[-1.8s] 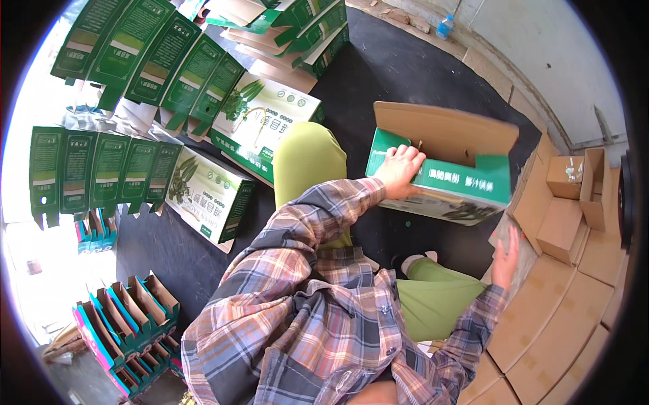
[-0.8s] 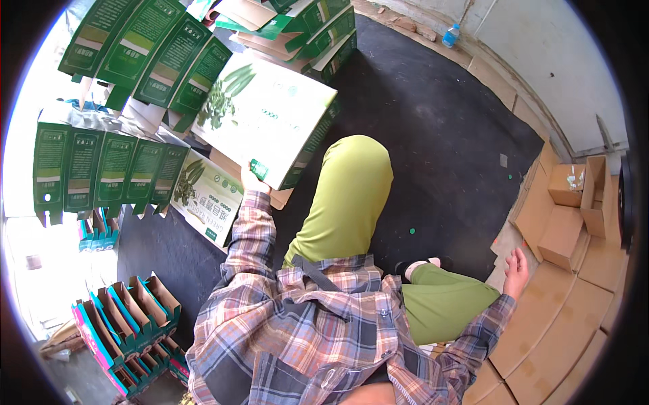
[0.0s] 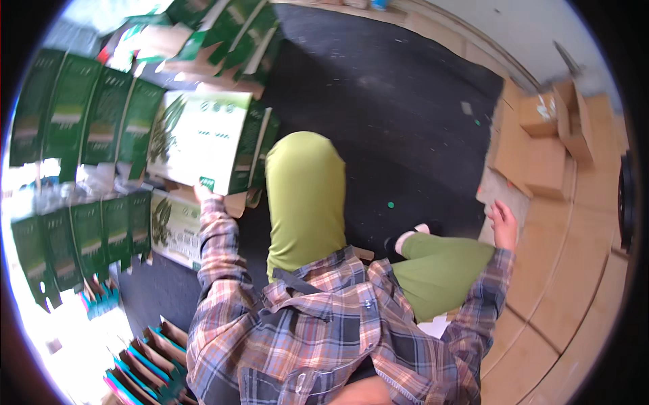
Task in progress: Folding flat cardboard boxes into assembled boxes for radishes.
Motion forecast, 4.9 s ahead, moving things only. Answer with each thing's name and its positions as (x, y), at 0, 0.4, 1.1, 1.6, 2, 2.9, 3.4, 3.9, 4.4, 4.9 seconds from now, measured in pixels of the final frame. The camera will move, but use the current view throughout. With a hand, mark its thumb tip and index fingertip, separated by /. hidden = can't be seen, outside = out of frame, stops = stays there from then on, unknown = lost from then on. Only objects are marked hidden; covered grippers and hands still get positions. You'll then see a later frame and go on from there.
green and white radish box: hidden (489, 336) (489, 336) (449, 347) (448, 346) (500, 348) (550, 246) (488, 197) (479, 189) (467, 170)
left hand: (196, 172)/(203, 166) (185, 169)/(193, 168) (337, 112)/(343, 93) (359, 147)/(365, 135) (358, 153)/(366, 141) (368, 154)/(377, 143) (363, 118)/(359, 97) (320, 89)/(323, 83) (351, 130)/(349, 115) (326, 103)/(327, 99)
right hand: (494, 205)/(495, 199) (496, 202)/(497, 194) (455, 278)/(456, 274) (394, 329)/(391, 326) (396, 331)/(390, 327) (478, 328)/(475, 324) (529, 282)/(522, 264) (529, 205)/(509, 206) (478, 164)/(516, 174) (495, 190)/(511, 164)

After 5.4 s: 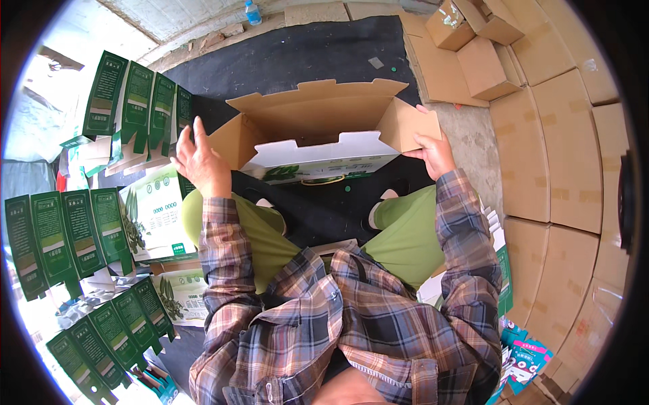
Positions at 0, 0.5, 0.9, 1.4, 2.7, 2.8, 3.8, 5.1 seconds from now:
green and white radish box: (316, 134) (323, 140) (317, 144) (315, 141) (319, 140) (318, 141) (326, 172) (326, 151)
left hand: (210, 146)/(197, 116) (267, 145)/(256, 123) (280, 174)/(261, 138) (239, 144)/(209, 124) (292, 165)/(287, 143) (292, 166)/(287, 145) (243, 141)/(257, 143) (262, 163)/(257, 146)
right hand: (416, 134)/(417, 106) (420, 138)/(420, 109) (410, 132)/(413, 105) (384, 143)/(387, 121) (373, 157)/(369, 134) (373, 158)/(370, 136) (404, 127)/(394, 141) (392, 150)/(391, 143)

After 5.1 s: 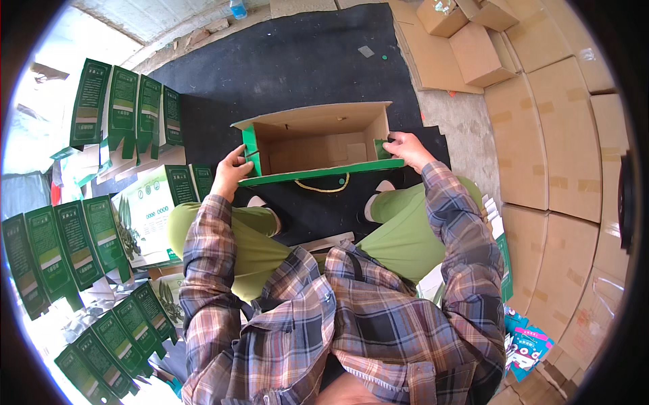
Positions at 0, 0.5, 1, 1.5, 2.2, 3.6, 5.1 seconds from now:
green and white radish box: (316, 145) (317, 146) (316, 138) (316, 140) (317, 141) (193, 87) (133, 219)
left hand: (252, 160)/(246, 143) (264, 165)/(255, 142) (261, 152)/(251, 133) (283, 174)/(282, 141) (283, 176)/(285, 140) (156, 148)/(162, 137) (129, 224)/(116, 218)
right hand: (385, 141)/(384, 134) (381, 126)/(377, 123) (377, 137)/(379, 119) (374, 159)/(364, 130) (375, 159)/(363, 130) (436, 130)/(436, 114) (459, 175)/(461, 168)

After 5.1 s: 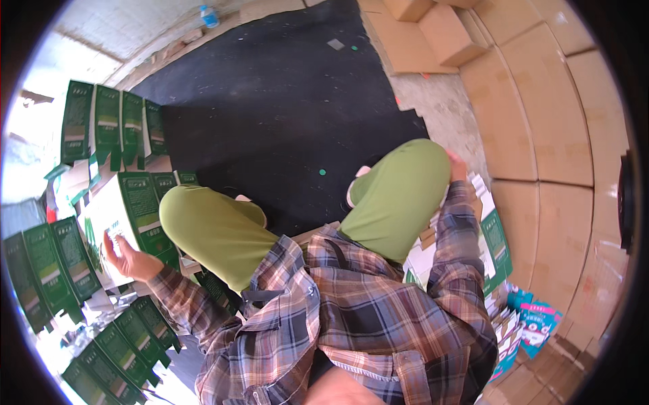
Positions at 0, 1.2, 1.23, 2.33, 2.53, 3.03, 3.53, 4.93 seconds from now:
green and white radish box: (485, 241) (461, 255) (463, 253) (304, 125) (276, 122) (285, 115) (275, 111) (273, 126)
left hand: (114, 240)/(101, 237) (229, 169)/(230, 157) (231, 168)/(232, 156) (155, 142)/(163, 132) (174, 141)/(177, 135) (205, 159)/(200, 149) (173, 154)/(173, 148) (234, 168)/(219, 145)
right hand: (431, 151)/(433, 144) (435, 264)/(427, 260) (440, 261)/(432, 257) (423, 85)/(399, 92) (396, 75)/(384, 87) (338, 84)/(385, 55) (371, 95)/(374, 60) (361, 118)/(357, 93)

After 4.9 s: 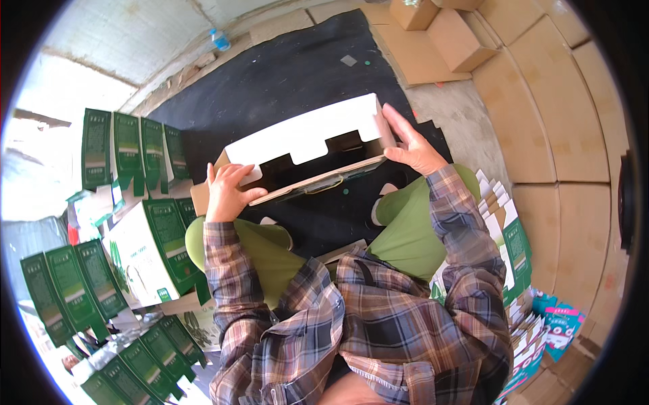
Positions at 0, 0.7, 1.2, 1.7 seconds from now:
left hand: (267, 188)/(251, 165) (258, 179)/(239, 154) (289, 183)/(275, 161) (242, 170)/(228, 158)
right hand: (391, 138)/(386, 111) (376, 132)/(372, 121) (366, 159)/(359, 133) (390, 117)/(391, 107)

